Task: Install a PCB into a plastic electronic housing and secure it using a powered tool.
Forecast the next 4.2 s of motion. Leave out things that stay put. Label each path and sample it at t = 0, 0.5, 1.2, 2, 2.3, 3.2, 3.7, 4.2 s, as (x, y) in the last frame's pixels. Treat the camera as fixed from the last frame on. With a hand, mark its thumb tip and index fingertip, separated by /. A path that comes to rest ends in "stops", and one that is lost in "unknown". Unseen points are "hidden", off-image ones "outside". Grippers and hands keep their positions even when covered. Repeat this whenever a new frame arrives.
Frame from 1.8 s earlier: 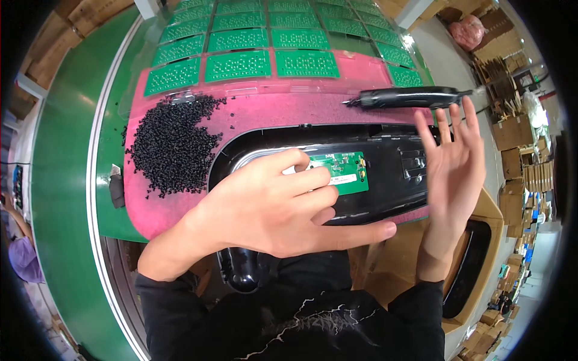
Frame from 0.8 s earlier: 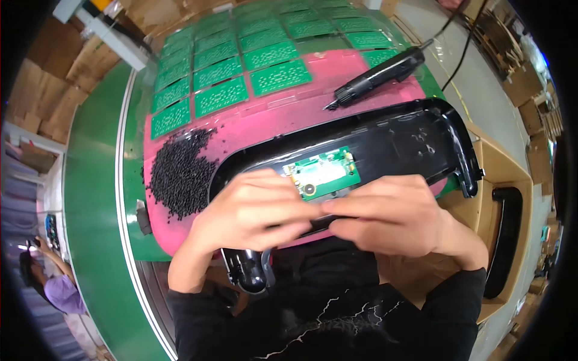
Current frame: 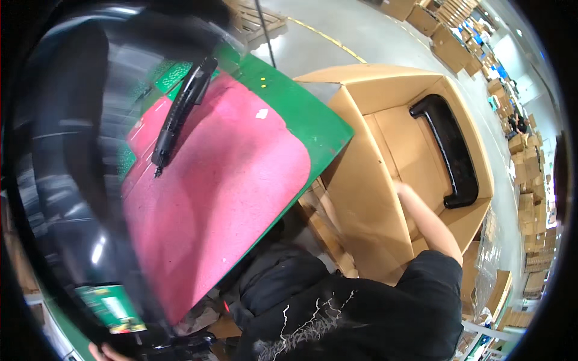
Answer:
black plastic housing with circuit board: (77, 199) (82, 345) outside stops
black plastic housing: hidden (383, 103) (217, 224) (193, 230) (195, 233) (177, 235) stops
green circuit board: (172, 77) (172, 77) (172, 77) (191, 85) (183, 81) (190, 275) (183, 259) (180, 244)
left hand: (101, 347)/(96, 342) outside (130, 288)/(103, 260) (133, 242)/(127, 238) (135, 244)/(124, 235) (184, 293)/(157, 258) (184, 287)/(155, 251) (181, 280)/(154, 246)
right hand: (363, 169)/(363, 165) (392, 159)/(385, 166) (194, 238)/(197, 219) (183, 84)/(180, 72) (176, 75)/(173, 71) (205, 258)/(205, 241) (225, 258)/(184, 220) (220, 233)/(181, 207)

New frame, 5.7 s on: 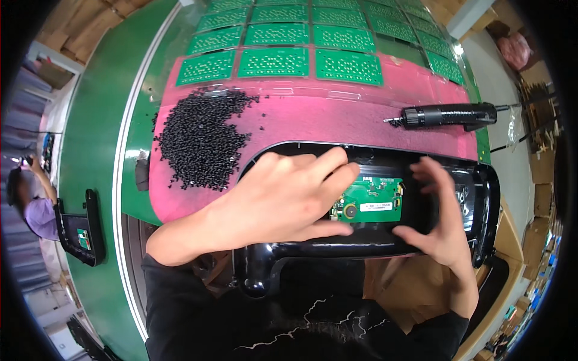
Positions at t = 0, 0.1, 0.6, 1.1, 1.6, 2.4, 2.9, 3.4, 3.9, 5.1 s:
black plastic housing: (370, 200) (345, 203) stops
green circuit board: (368, 199) (345, 199) stops
black electric screwdriver: (447, 116) (447, 116) (456, 94) (481, 198) (434, 258) (421, 272) (450, 243) (444, 234) (405, 277) (363, 295)
small bunch of black screws: hidden hidden hidden hidden (343, 193) hidden hidden hidden hidden (319, 213)
left hand: (329, 212)/(341, 168) (319, 159)/(319, 133) (262, 119)/(266, 111) (329, 173)/(322, 158) (332, 198)/(331, 186) (313, 188)/(318, 184) (318, 213)/(318, 201) (314, 215)/(318, 203) (319, 218)/(320, 206) (309, 209)/(333, 206)
right hand: (406, 223)/(430, 162) (443, 191)/(475, 141) (477, 90)/(494, 83) (544, 208)/(539, 164) (491, 327)/(517, 265) (453, 330)/(473, 278) (447, 248)/(460, 209) (432, 244)/(444, 202) (415, 328)/(446, 280) (383, 360)/(416, 330)

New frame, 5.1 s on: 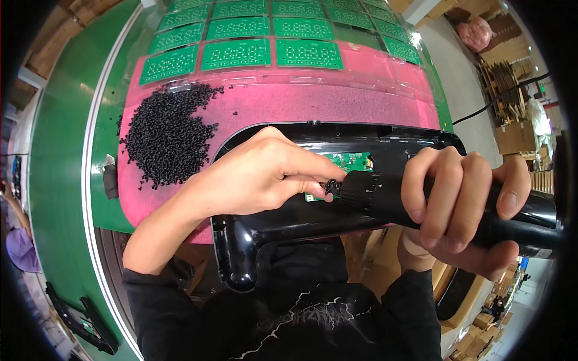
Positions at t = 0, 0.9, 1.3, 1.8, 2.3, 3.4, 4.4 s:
black electric screwdriver: (443, 206) (429, 133) (440, 165) (458, 189) (474, 182) (468, 185) (445, 202)
small bunch of black screws: (325, 187) hidden hidden (341, 174) hidden hidden hidden
left hand: (312, 187)/(338, 172) (310, 143)/(319, 126) (323, 168)/(338, 144) (331, 176)/(341, 159) (248, 82)/(236, 48) (308, 150)/(292, 133) (326, 186)/(312, 79)
right hand: (499, 276)/(514, 203) (374, 144)/(381, 100) (507, 182)/(483, 133) (541, 223)/(533, 165) (504, 186)/(488, 145) (508, 194)/(492, 150) (459, 246)/(453, 172)

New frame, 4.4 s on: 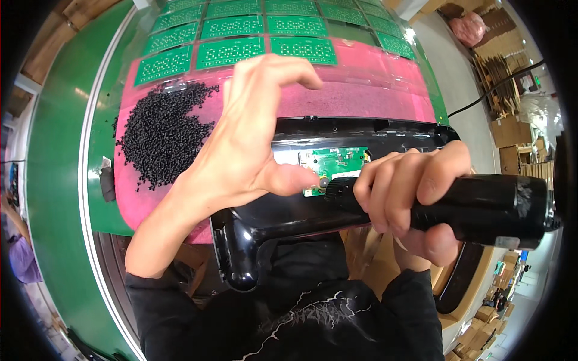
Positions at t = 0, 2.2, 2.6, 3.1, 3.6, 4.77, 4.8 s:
black plastic housing: (336, 179) (38, 178) (44, 204) (48, 250) stops
black plastic housing: (461, 275) (459, 259) (454, 256) (508, 233) (360, 184) (324, 176) (324, 176)
green circuit board: (303, 50) (303, 50) (303, 50) (303, 50) (303, 50) (354, 122) (358, 126)
black electric screwdriver: (433, 206) (405, 84) stops
left hand: (321, 193)/(309, 85) (23, 228)/(24, 215) (36, 216)/(43, 215) (39, 147)/(38, 125) (308, 155)/(319, 125) (298, 173)/(313, 90) (298, 172)/(313, 90)
right hand: (439, 256)/(440, 188) (454, 281)/(466, 280) (460, 276)/(466, 271) (502, 282)/(508, 276) (434, 158)/(429, 149) (361, 86)/(344, 67) (373, 81)/(353, 63)

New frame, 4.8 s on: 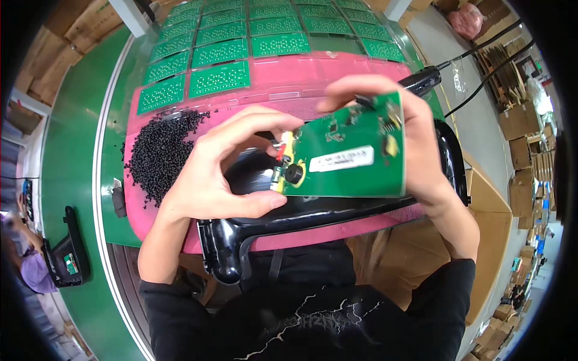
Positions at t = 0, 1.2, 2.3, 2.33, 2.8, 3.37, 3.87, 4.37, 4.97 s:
green circuit board: (343, 152) (332, 222) (329, 181) (331, 182) (331, 187) (321, 195) (321, 196) (311, 190) (308, 167)
left hand: (285, 199)/(297, 119) (283, 238)/(300, 188) (285, 182)/(285, 172) (288, 179)/(287, 179) (287, 186)/(288, 188) (275, 173)/(268, 218) (277, 166)/(261, 222) (262, 228)/(282, 176) (265, 197)/(275, 148)
right hand: (356, 105)/(336, 87) (376, 220)/(381, 201) (368, 188)/(365, 165) (370, 184)/(366, 167) (375, 177)/(361, 187) (367, 188)/(371, 212) (372, 169)/(379, 219) (360, 222)/(361, 175) unknown

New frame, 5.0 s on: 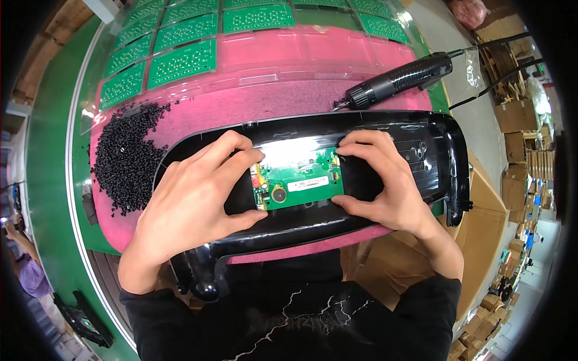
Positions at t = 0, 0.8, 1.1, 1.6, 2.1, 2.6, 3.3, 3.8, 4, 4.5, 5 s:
black plastic housing: (316, 182) (309, 180) (293, 181) stops
green circuit board: (297, 179) (299, 179) (285, 178) stops
black electric screwdriver: (397, 81) (397, 81) (397, 81) (410, 60) (432, 78) (404, 125) (405, 150) (401, 183) (398, 198) (421, 189) (433, 152)
small bunch of black screws: hidden hidden hidden hidden hidden hidden (260, 181) (242, 163) (245, 172) hidden hidden
left hand: (251, 213)/(257, 158) (257, 211)/(263, 157) (192, 137)/(186, 114) (147, 121)/(145, 103) (137, 124)/(134, 114) (217, 144)/(215, 126) (249, 183)/(246, 169) (254, 170)/(241, 149) (255, 178)/(243, 159) (237, 161)/(234, 148) (229, 179)/(258, 168)

